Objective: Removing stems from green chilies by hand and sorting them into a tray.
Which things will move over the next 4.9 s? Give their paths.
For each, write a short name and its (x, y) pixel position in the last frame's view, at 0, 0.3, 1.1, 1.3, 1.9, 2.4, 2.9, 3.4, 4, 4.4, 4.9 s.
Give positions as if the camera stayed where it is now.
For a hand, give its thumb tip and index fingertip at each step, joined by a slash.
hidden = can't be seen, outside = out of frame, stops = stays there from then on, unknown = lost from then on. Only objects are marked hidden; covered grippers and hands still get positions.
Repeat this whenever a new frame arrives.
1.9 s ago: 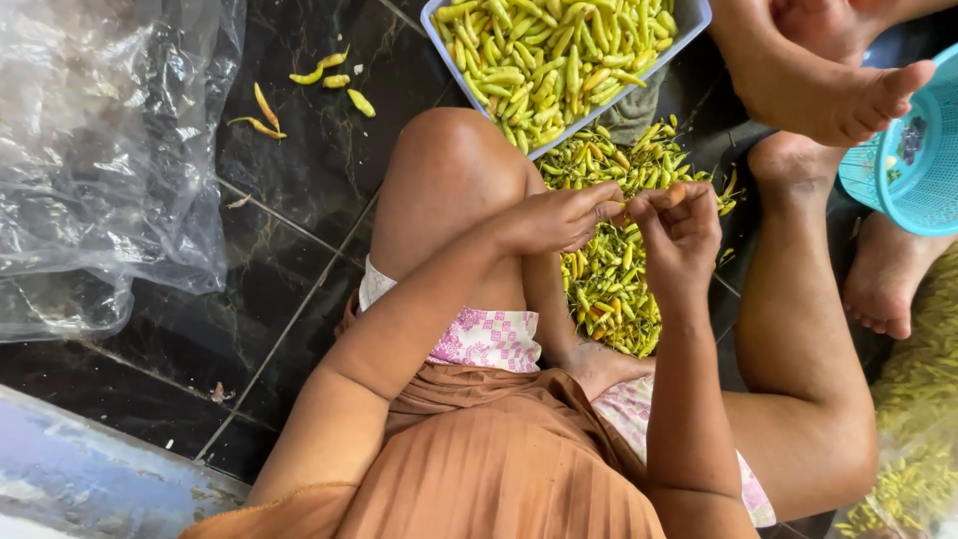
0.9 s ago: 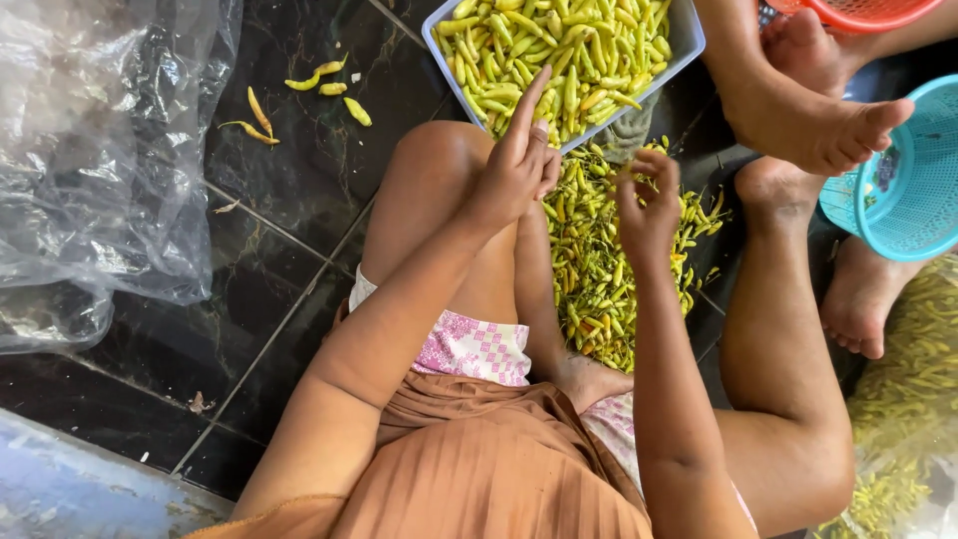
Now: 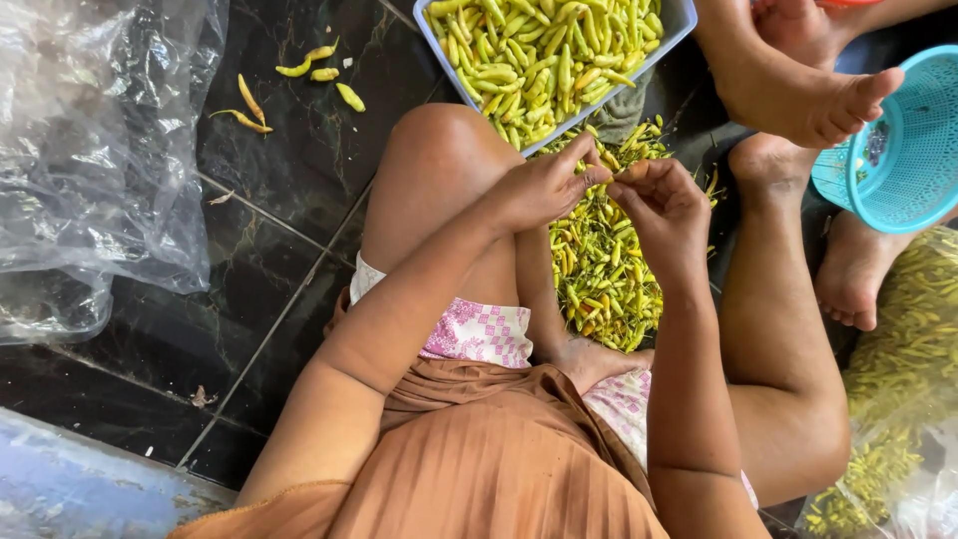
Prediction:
small green chili: hidden hidden hidden hidden (612, 215) (614, 213) (621, 214) (611, 211) (608, 221) (608, 221) (534, 89)
left hand: (602, 170)/(596, 172) (602, 167)/(600, 176) (570, 135)/(569, 72) (580, 175)/(600, 145) (614, 219)/(609, 217) (613, 212)/(617, 215) (611, 209)/(616, 222) (606, 210)/(610, 223) (600, 222)/(609, 224) (600, 220)/(602, 228) (529, 102)/(551, 105)
right hand: (611, 188)/(632, 181) (627, 188)/(663, 186) (603, 173)/(593, 154) (606, 179)/(603, 165) (623, 226)/(645, 226) (650, 231)/(670, 221) (650, 208)/(671, 204) (634, 215)/(659, 205) (604, 240)/(635, 239) (656, 232)/(678, 229) (595, 162)/(590, 143)

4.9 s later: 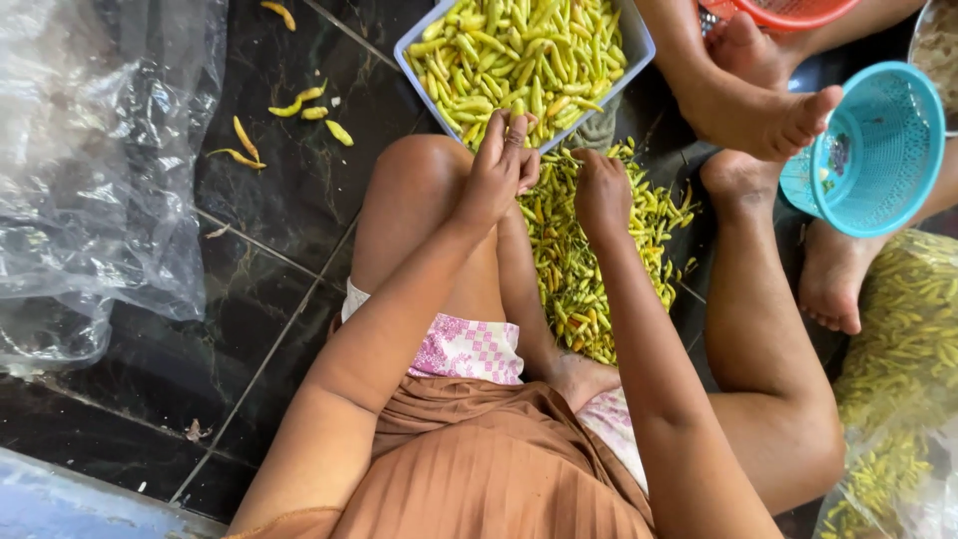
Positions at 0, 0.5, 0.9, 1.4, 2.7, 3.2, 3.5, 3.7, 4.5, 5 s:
small green chili: hidden hidden hidden hidden (591, 223) (583, 176) (558, 139) hidden hidden hidden
small green chili: hidden hidden hidden hidden hidden hidden hidden hidden (586, 201) (572, 174)
left hand: (514, 123)/(535, 125) (513, 118)/(511, 80) (558, 149)/(581, 122) (554, 155)/(581, 136) (594, 233)/(590, 244) (580, 179)/(588, 191) (547, 141)/(574, 139) (517, 111)/(524, 55) (592, 209)/(588, 208) (579, 179)/(584, 181)
right hand: (583, 175)/(577, 157) (578, 176)/(575, 171) (611, 208)/(616, 191) (572, 169)/(576, 153) (602, 229)/(618, 226) (609, 202)/(615, 184) (562, 153)/(559, 137) (573, 154)/(578, 131) (592, 215)/(601, 201) (600, 228)/(611, 213)

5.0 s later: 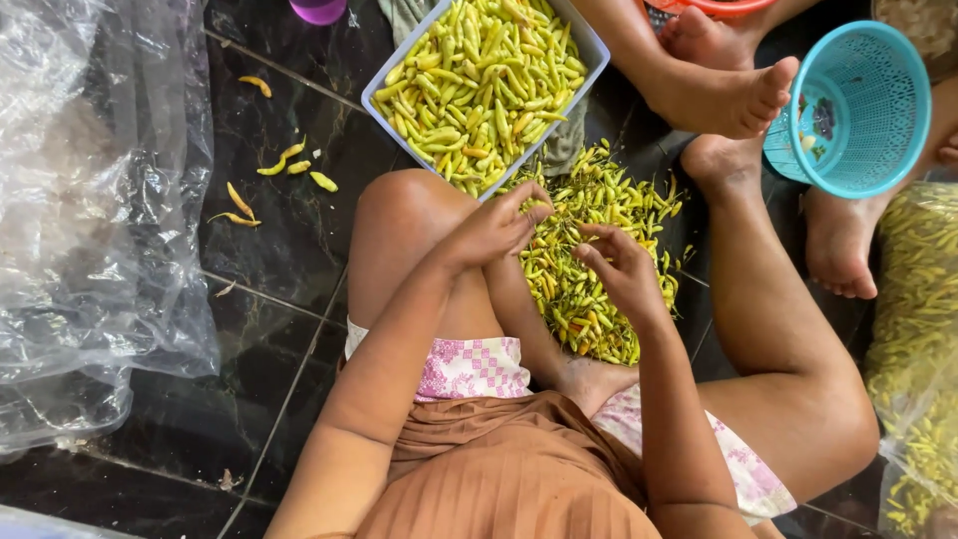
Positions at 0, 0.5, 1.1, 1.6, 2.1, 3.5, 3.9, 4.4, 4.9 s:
small green chili: (539, 205) (523, 181) hidden hidden hidden hidden hidden hidden hidden
small green chili: hidden hidden (623, 226) (574, 228) (561, 222) hidden hidden hidden hidden
small green chili: hidden hidden hidden hidden hidden hidden (608, 259) (586, 223) (582, 244)
left hand: (545, 209)/(553, 209) (518, 181)/(536, 179) (555, 200)/(566, 166) (575, 232)/(573, 222) (566, 223)/(560, 225) (501, 159)/(511, 132) (548, 199)/(552, 160) (579, 242)/(591, 221) (578, 259)/(581, 248)
right hand: (580, 249)/(588, 233) (606, 194)/(604, 179) (618, 233)/(626, 219) (579, 242)/(588, 227) (591, 234)/(618, 231) (631, 282)/(637, 263) (610, 269)/(608, 252) (599, 225)/(620, 198) (594, 243)/(600, 240)

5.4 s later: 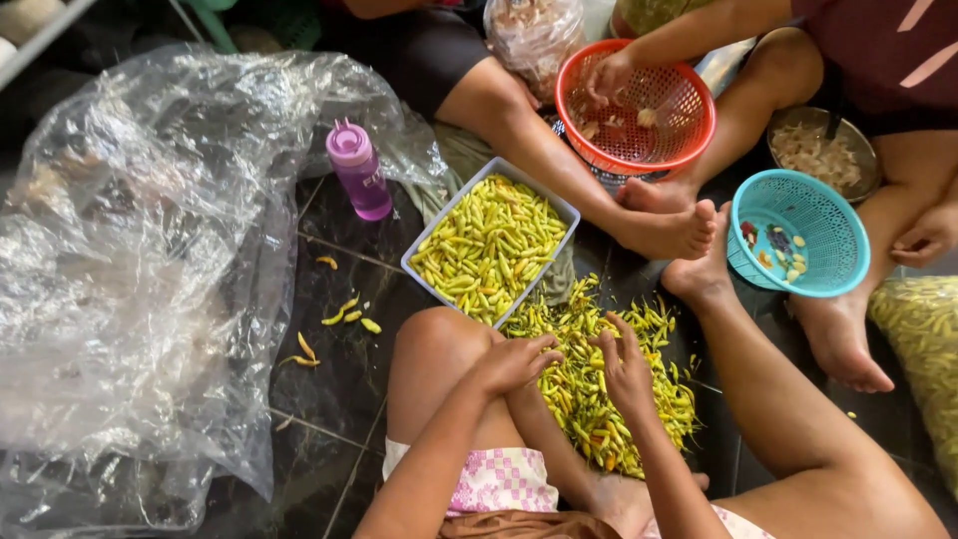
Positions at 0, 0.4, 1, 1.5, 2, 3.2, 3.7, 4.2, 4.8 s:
small green chili: hidden hidden hidden hidden hidden (567, 374) (518, 309) hidden hidden
left hand: (557, 360)/(554, 353) (561, 357)/(553, 353) (546, 364)/(534, 367) (544, 355)/(537, 359) (551, 361)/(547, 356) (562, 374)/(563, 377) (515, 315)/(520, 304) (490, 301)/(481, 272) (553, 360)/(553, 358)
right hand: (600, 333)/(601, 321) (562, 343)/(561, 331) (600, 243)/(597, 228) (614, 233)/(614, 221) (613, 235)/(613, 226) (579, 376)/(600, 373) (590, 399)/(583, 386) (591, 395)/(591, 383) (562, 360)/(578, 353)

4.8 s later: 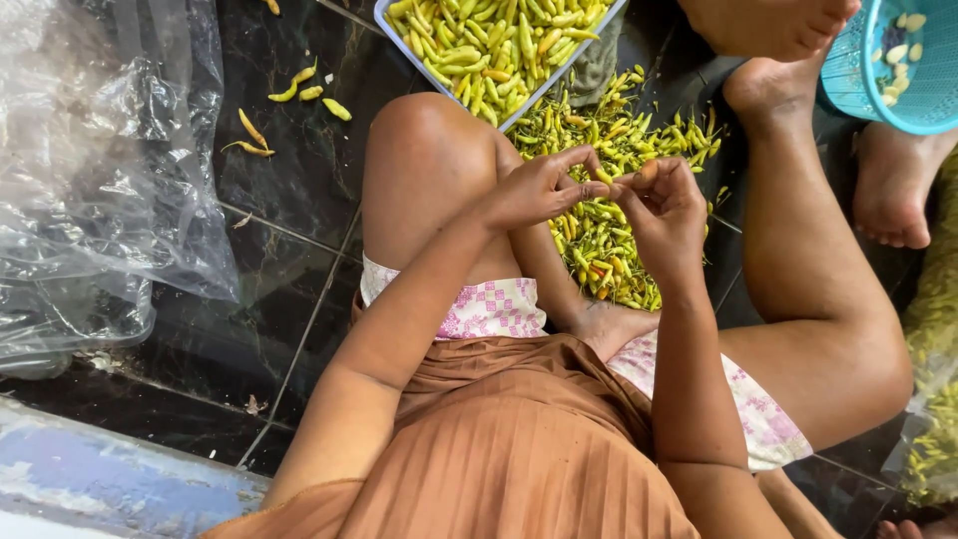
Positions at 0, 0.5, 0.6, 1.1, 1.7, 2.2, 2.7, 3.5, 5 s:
lavender plastic tray of chilies: (498, 34) (498, 34) (498, 34) (496, 12) (497, 16) (498, 3) (510, 19) (517, 28) (517, 28)
small green chili: (603, 177) (598, 197) (585, 206) hidden hidden hidden hidden hidden hidden
left hand: (599, 188)/(597, 184) (585, 188)/(594, 205) (585, 195)/(589, 212) (574, 219)/(575, 223) (577, 226)/(564, 228) (575, 227)/(574, 218) (562, 222)/(576, 216) (548, 121)/(561, 98) (594, 201)/(593, 188)
right hand: (608, 189)/(633, 183) (621, 201)/(646, 183) (623, 195)/(644, 160) (542, 78)/(592, 49) (527, 135)/(538, 70) (475, 101)/(458, 89) outside (614, 166)/(607, 142) (628, 176)/(636, 148)

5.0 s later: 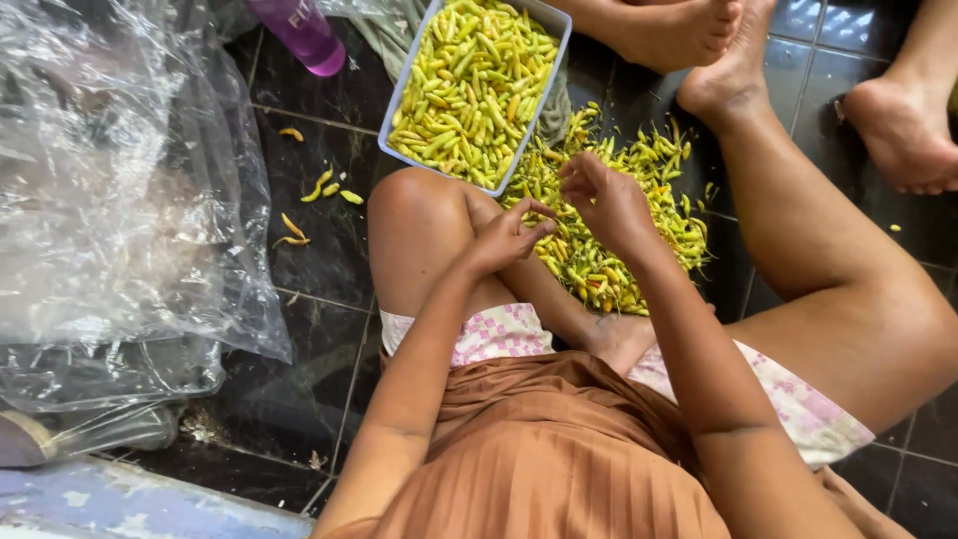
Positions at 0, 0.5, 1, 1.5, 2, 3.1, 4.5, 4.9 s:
left hand: (551, 230)/(552, 220) (556, 228)/(556, 222) (548, 229)/(566, 222) (536, 223)/(556, 219) (441, 169)/(421, 132) (521, 199)/(530, 199) (544, 197)/(546, 188) (545, 209)/(551, 208)
right hand: (570, 203)/(566, 179) (563, 228)/(563, 220) (550, 234)/(568, 231) (559, 215)/(573, 209) (540, 193)/(538, 175) (542, 188)/(567, 183) (549, 185)/(569, 177) (579, 192)/(602, 188)

